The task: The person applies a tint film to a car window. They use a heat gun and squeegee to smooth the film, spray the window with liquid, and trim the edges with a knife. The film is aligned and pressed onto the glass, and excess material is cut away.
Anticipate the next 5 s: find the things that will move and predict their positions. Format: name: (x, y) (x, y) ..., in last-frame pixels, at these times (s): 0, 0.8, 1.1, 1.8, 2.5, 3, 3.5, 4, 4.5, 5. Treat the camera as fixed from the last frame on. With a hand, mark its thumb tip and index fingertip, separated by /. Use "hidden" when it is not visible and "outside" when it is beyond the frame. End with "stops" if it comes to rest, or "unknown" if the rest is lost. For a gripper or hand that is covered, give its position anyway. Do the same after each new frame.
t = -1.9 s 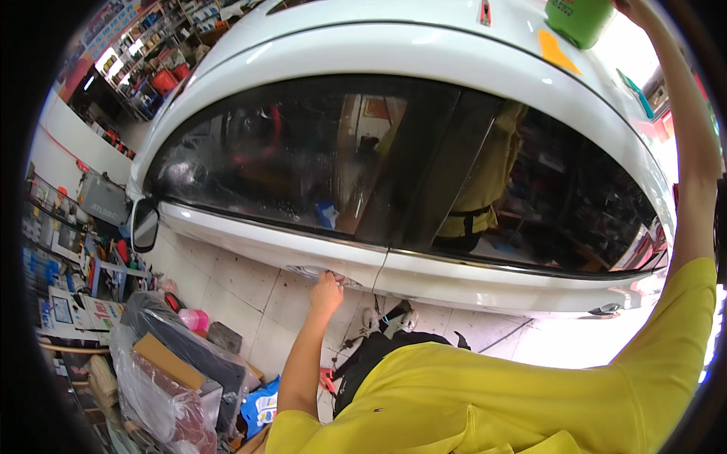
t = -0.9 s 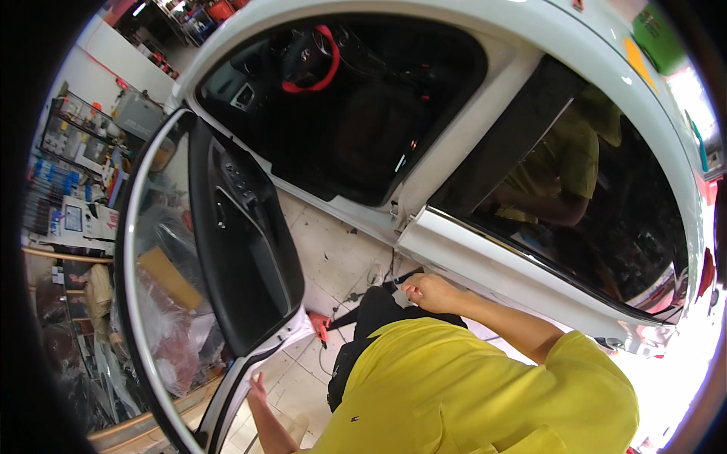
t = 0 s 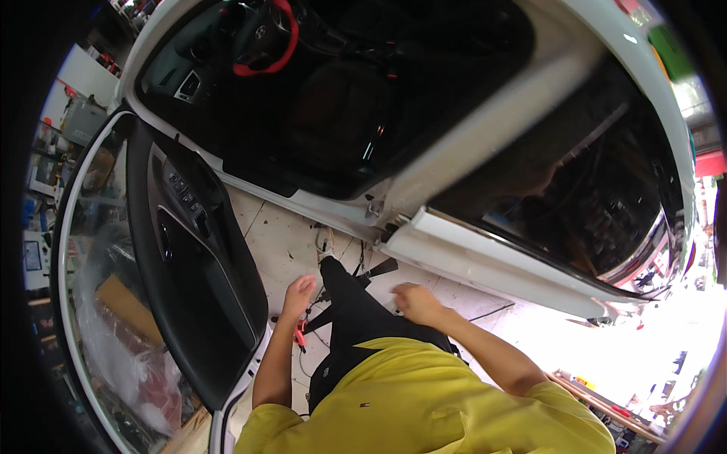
white car front door: (159, 267) (159, 267) (159, 267) (159, 267) (178, 240) (270, 155) stops
dark tint film sheet: (373, 142) (388, 126) (340, 145) (308, 256) (406, 426) (384, 440) (233, 348) (202, 304) (182, 267) (66, 201)
left hand: (313, 284)/(313, 277) (285, 279)/(289, 279) (286, 238)/(292, 237) (298, 247)/(325, 241) (406, 413)/(398, 366) (351, 449)/(346, 397) (218, 340)/(226, 304) (200, 281)/(225, 268) (225, 276)/(243, 266) (225, 281)/(244, 276)
right hand: (398, 300)/(392, 292) (385, 153)/(381, 159) (350, 167)/(342, 167) (375, 307)/(369, 319) outside (558, 385)/(596, 385) (297, 299)/(308, 286) (221, 263)/(239, 255) (55, 189)/(61, 168) unknown

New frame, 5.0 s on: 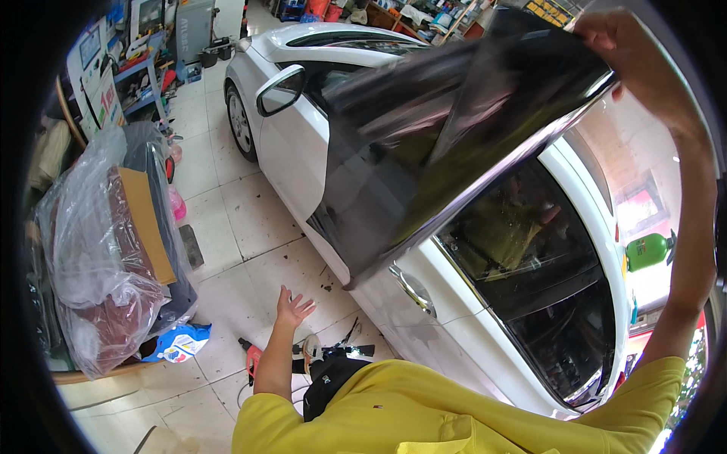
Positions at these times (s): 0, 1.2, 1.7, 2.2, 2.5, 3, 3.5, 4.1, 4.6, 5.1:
dark tint film sheet: (437, 148) (588, 151) (612, 153) (599, 144) (578, 147) (569, 113) (561, 94) (554, 101) (600, 107) (605, 73)
left hand: (283, 285)/(289, 292) (287, 193)/(295, 189) (371, 7)/(369, 15) (461, 40)/(457, 41) (482, 60)/(479, 61) (475, 66)/(491, 72) (496, 72)/(501, 69) (502, 75)/(517, 71) (594, 49)/(615, 50) (553, 2)/outside
right hand: (580, 39)/(582, 47) (689, 139)/(685, 136) (658, 198)/(655, 196) (653, 209)/(652, 209) (652, 217)/(653, 218) (546, 124)/(546, 116) (515, 84)/(514, 89) (574, 87)/(571, 93) (600, 55)/(602, 50) (629, 142)/(653, 139)

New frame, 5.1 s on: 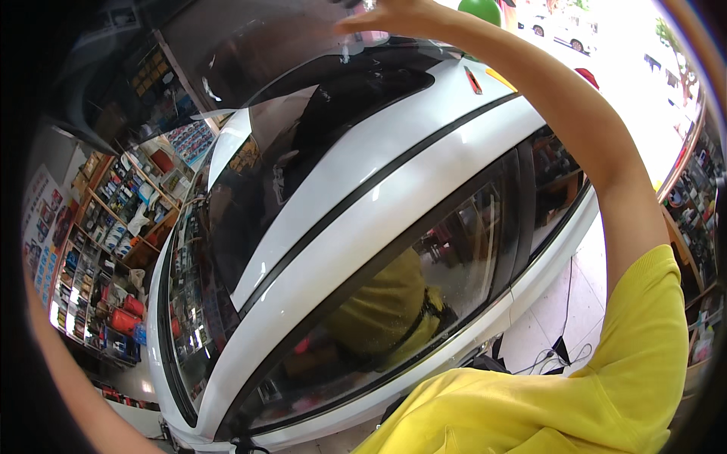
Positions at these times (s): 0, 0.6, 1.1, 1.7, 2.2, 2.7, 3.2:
dark tint film sheet: (193, 62) (138, 185) (620, 414) (551, 398) (561, 374) hidden outside
green spray bottle: (479, 11) (479, 11) (479, 11) (479, 11) (479, 11) (470, 25) (600, 94)
left hand: (65, 195)/(62, 188) outside/(294, 453) outside outside outside unknown
right hand: (343, 31)/outside (409, 68)/(404, 64) (630, 306)/(634, 297) (554, 321)/(549, 320) (508, 13)/(515, 8) outside (600, 35)/(587, 32)

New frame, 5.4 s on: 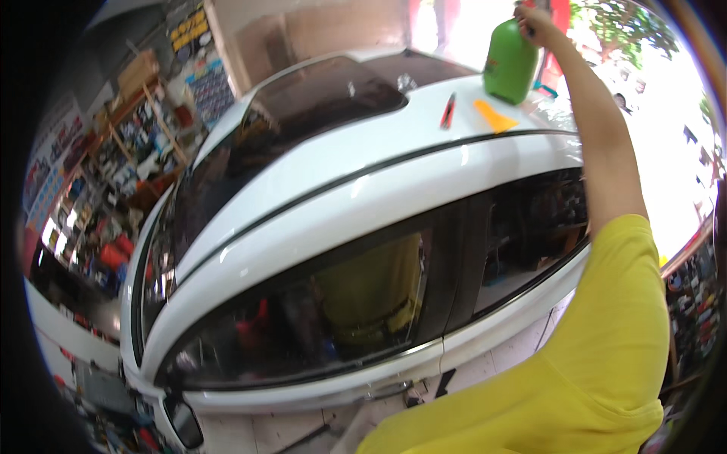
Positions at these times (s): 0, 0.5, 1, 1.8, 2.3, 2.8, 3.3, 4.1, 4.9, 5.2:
dark tint film sheet: hidden outside outside (249, 380) (225, 339) (218, 335) (218, 340) (240, 337) (276, 315) (274, 311)
right hand: (509, 15)/(509, 14) (400, 389)/(376, 357) (368, 432)/(365, 424) (496, 287)/(501, 272) (446, 188)/(453, 185) (455, 175)/(460, 172) (476, 156)/(480, 151) (460, 231)/(477, 215) (437, 314)/(450, 305) (437, 316)/(450, 309)

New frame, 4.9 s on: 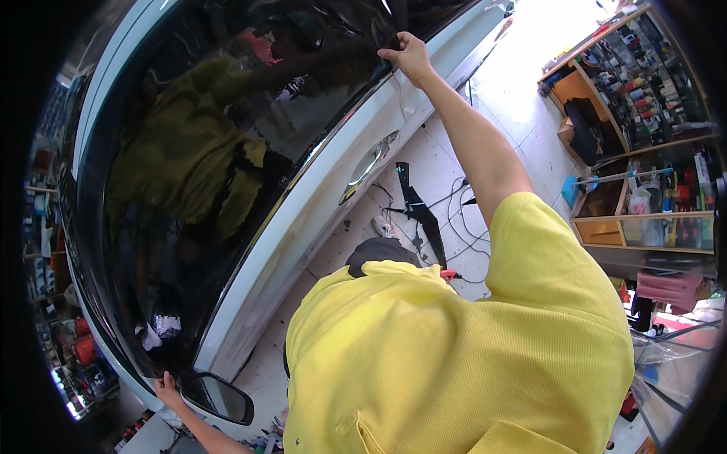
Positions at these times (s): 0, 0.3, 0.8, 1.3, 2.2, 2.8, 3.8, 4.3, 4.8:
dark tint film sheet: (204, 153) (200, 150) (198, 150) (202, 142) (184, 198) (177, 208) (201, 177) (206, 147) (203, 131)
left hand: (162, 369)/(166, 379) (162, 369)/(165, 378) (164, 368)/(166, 379) (162, 361)/(163, 367) (173, 355)/(172, 366) (186, 329)/(186, 346) (191, 327)/(184, 354) (185, 329)/(180, 356) (185, 331)/(180, 353)
right hand: (377, 52)/(385, 41) (377, 56)/(386, 46) (380, 59)/(386, 49) (365, 27)/(385, 19) outside outside outside (365, 6)/outside (371, 4)/outside

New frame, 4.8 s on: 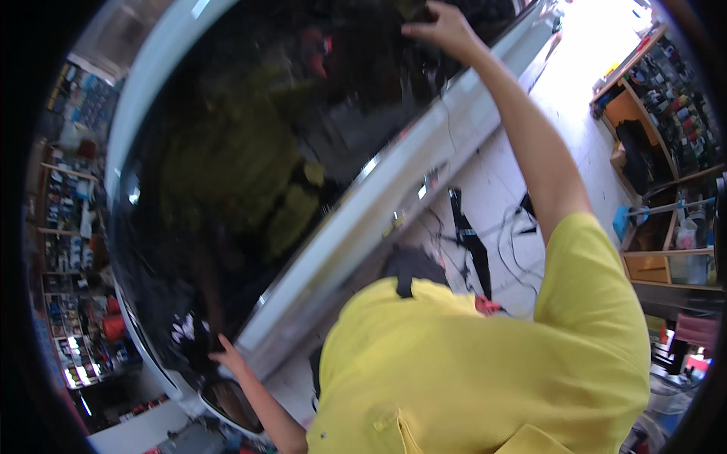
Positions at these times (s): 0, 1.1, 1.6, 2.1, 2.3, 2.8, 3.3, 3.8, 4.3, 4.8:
dark tint film sheet: (244, 153) (283, 176) (224, 211) (181, 288) (178, 304) (174, 338) (185, 363) (180, 322) (200, 304) (204, 318)
red utility knife: hidden outside outside (92, 236) (106, 291) (106, 372) (163, 423) (138, 432) (199, 363) (203, 363)
left hand: (216, 335)/(209, 353) (218, 358)/(217, 361) (218, 351)/(214, 359) (202, 360)/(198, 361) (212, 355)/(208, 359) (195, 334)/(188, 356) (201, 329)/(194, 349) (200, 351)/(194, 361) (214, 351)/(214, 360) (215, 359)/(215, 369)
right hand: (411, 25)/(418, 16) outside outside (98, 232)/(106, 216) (114, 288)/(119, 272) (117, 370)/(110, 361) (159, 399)/(160, 406) (150, 424)/(143, 423) (192, 359)/(195, 364) (193, 360)/(191, 356)

